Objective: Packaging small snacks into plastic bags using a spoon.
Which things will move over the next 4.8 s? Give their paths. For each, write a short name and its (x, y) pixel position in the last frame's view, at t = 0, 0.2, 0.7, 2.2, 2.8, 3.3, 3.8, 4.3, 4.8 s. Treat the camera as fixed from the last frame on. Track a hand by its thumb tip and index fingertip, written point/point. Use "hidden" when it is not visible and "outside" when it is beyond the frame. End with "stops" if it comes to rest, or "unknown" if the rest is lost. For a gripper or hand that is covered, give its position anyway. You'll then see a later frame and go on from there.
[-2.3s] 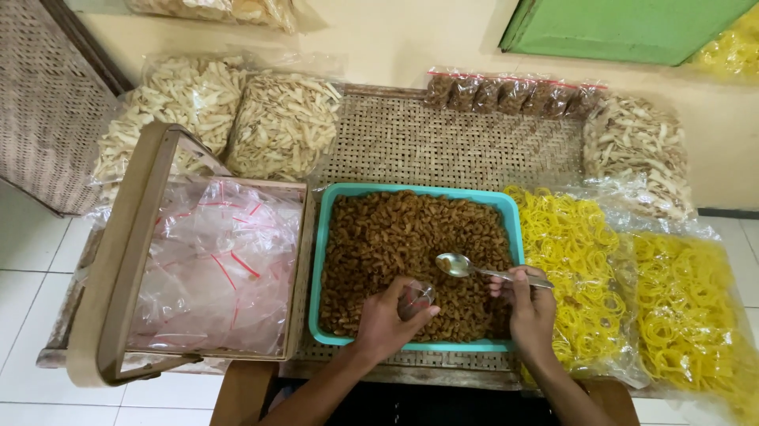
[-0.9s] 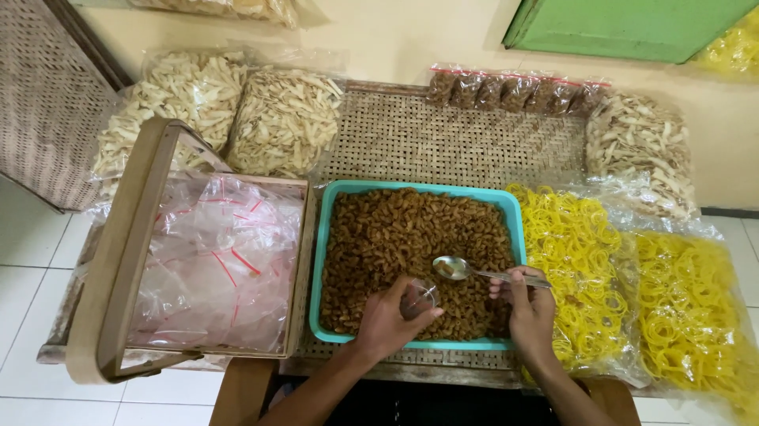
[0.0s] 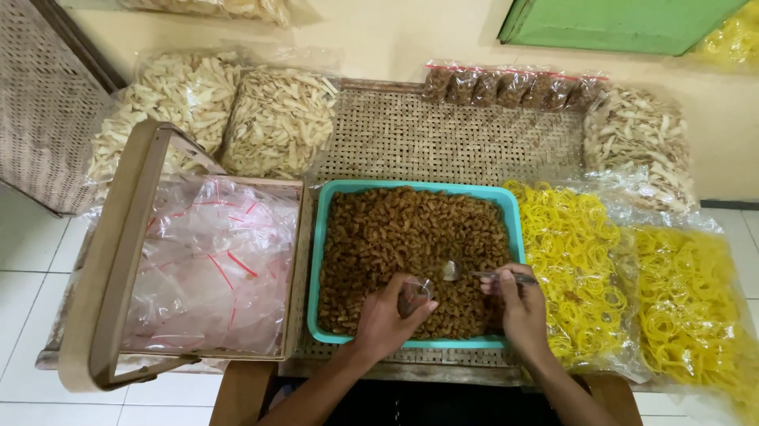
metal spoon: (482, 275) (484, 270) (489, 268) (492, 265) (495, 264) (492, 265) (483, 286) (478, 270) (486, 269)
right hand: (504, 272)/(492, 274) (518, 269)/(506, 271) (522, 268)/(511, 270) (526, 267)/(516, 269) (523, 281)/(518, 272) (524, 264)/(514, 265) (512, 296)/(503, 296) (501, 277)/(494, 274) (517, 271)/(506, 271)

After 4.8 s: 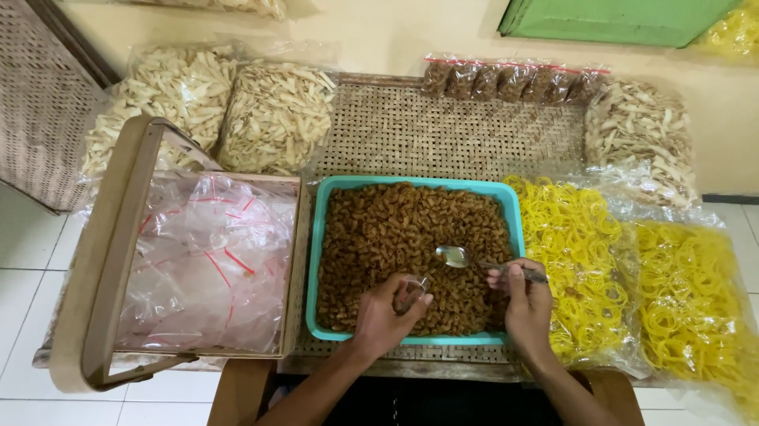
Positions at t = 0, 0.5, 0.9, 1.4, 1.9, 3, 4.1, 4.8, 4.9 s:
right hand: (515, 267)/(505, 267) (516, 266)/(506, 267) (526, 284)/(520, 279) (510, 269)/(504, 264) (519, 266)/(508, 267) (509, 267)/(493, 268) (510, 265)/(500, 261) (519, 264)/(507, 264) (520, 265)/(507, 265)

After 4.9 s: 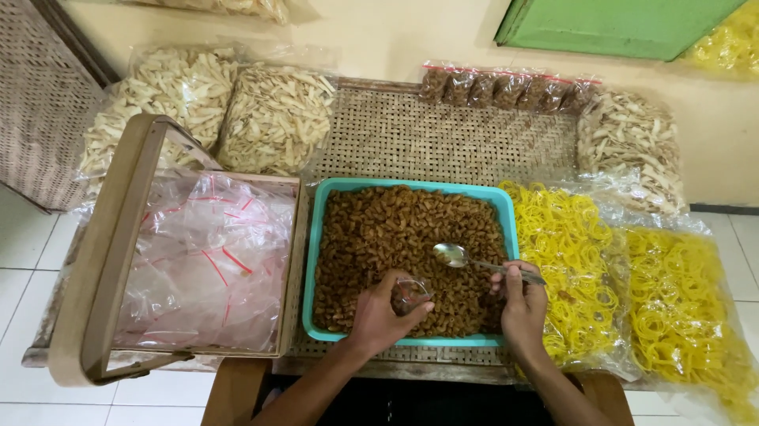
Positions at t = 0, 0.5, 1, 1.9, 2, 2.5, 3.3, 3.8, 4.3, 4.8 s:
metal spoon: (483, 264) (469, 295) (474, 273) (483, 280) (490, 270) (484, 269) (490, 267) (482, 266) (471, 258) (471, 258)
small clear zip bag: (410, 295) (410, 294) (410, 293) (413, 294) (413, 294) (408, 296) (412, 297) (411, 298) (422, 308) (436, 318)
left hand: (428, 307)/(413, 282) (430, 307)/(413, 277) (427, 307)/(413, 272) (428, 303)/(421, 280) (425, 300)/(419, 276) (425, 302)/(416, 285) (431, 311)/(416, 279) (424, 304)/(418, 276) (435, 309)/(434, 288) (437, 314)/(442, 301)
right hand: (514, 269)/(501, 268) (499, 318)/(489, 311) (499, 275)/(487, 277) (511, 300)/(503, 293) (513, 285)/(505, 277) (515, 271)/(501, 272) (516, 280)/(505, 275) (508, 267)/(522, 255) (475, 294)/(477, 274) (454, 311)/(444, 299)

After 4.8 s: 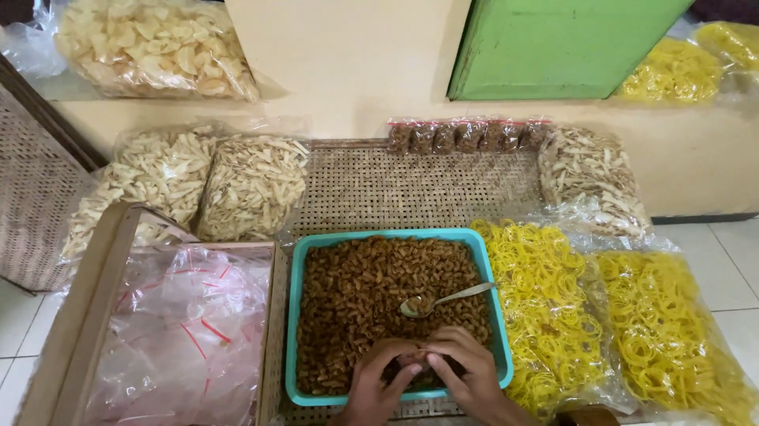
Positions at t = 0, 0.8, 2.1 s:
left hand: (417, 360)/(421, 346) (420, 363)/(420, 351) (404, 341)/(411, 352)

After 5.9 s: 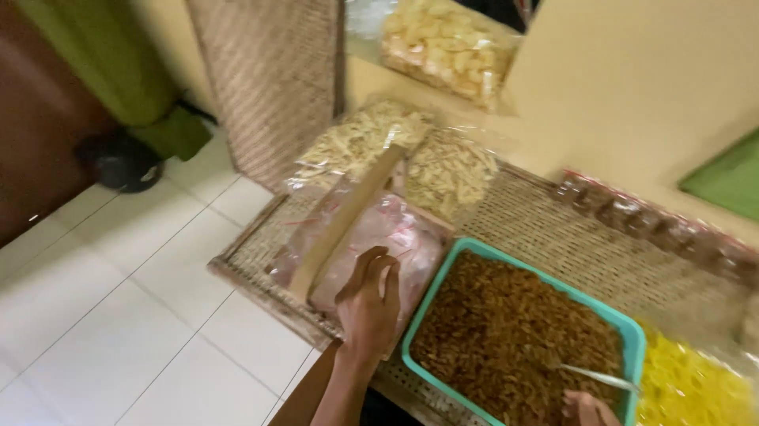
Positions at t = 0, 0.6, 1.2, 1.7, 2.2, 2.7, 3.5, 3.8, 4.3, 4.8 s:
small clear zip bag: hidden (563, 384) (524, 369) (555, 377) (527, 371) (520, 377) (536, 379) (539, 384) (536, 407) (519, 407)
small clear zip bag: hidden (457, 310) (457, 310) (449, 313) (377, 270) hidden hidden hidden hidden hidden
left hand: (391, 265)/(395, 263) (561, 411)/(561, 407) (538, 402)/(540, 399) (451, 339)/(446, 304) (393, 287)/(397, 276) (438, 301)/(439, 291) (543, 423)/(526, 392) (541, 420)/(537, 413) outside/(544, 388) outside/(533, 396)
right hand: (584, 384)/(567, 397) (565, 402)/(554, 387) (548, 399)/(539, 384) (570, 400)/(565, 401) (548, 387)/(541, 389) (539, 396)/(537, 390) (556, 398)/(549, 412) (550, 407)/(546, 425) (557, 414)/outside (603, 394)/(599, 390)

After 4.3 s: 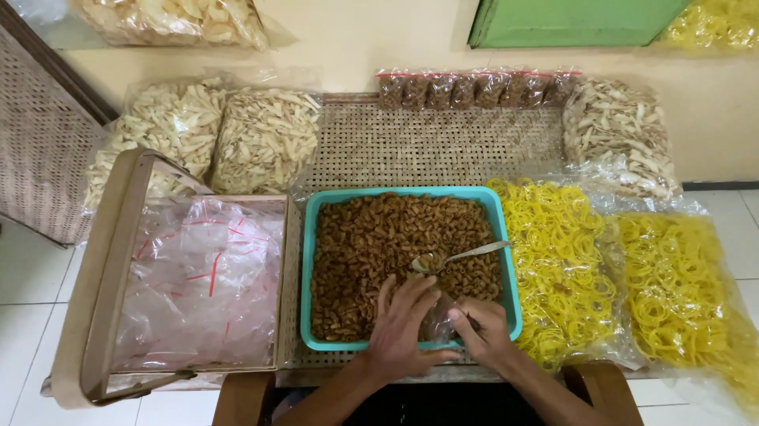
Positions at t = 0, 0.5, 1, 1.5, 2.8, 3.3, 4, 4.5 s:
metal spoon: (457, 256) (457, 256) (455, 259) (459, 271) (489, 274) (483, 267) (470, 263) (473, 260)
small clear zip bag: (438, 315) (421, 327) (414, 322) (407, 310) (417, 301) (416, 300) (406, 306) (406, 305)
left hand: (460, 359)/(440, 293) (451, 355)/(429, 310) (436, 359)/(430, 303) (440, 341)/(414, 297) (442, 310)/(418, 295) (443, 316)/(416, 287) (431, 312)/(417, 298) (437, 324)/(416, 299)
right hand: (451, 313)/(455, 328) (482, 269)/(481, 266) (483, 264)/(490, 245) (471, 279)/(465, 272) (524, 271)/(507, 275) (511, 284)/(494, 269) (489, 263)/(468, 265) (498, 259)/(479, 259)

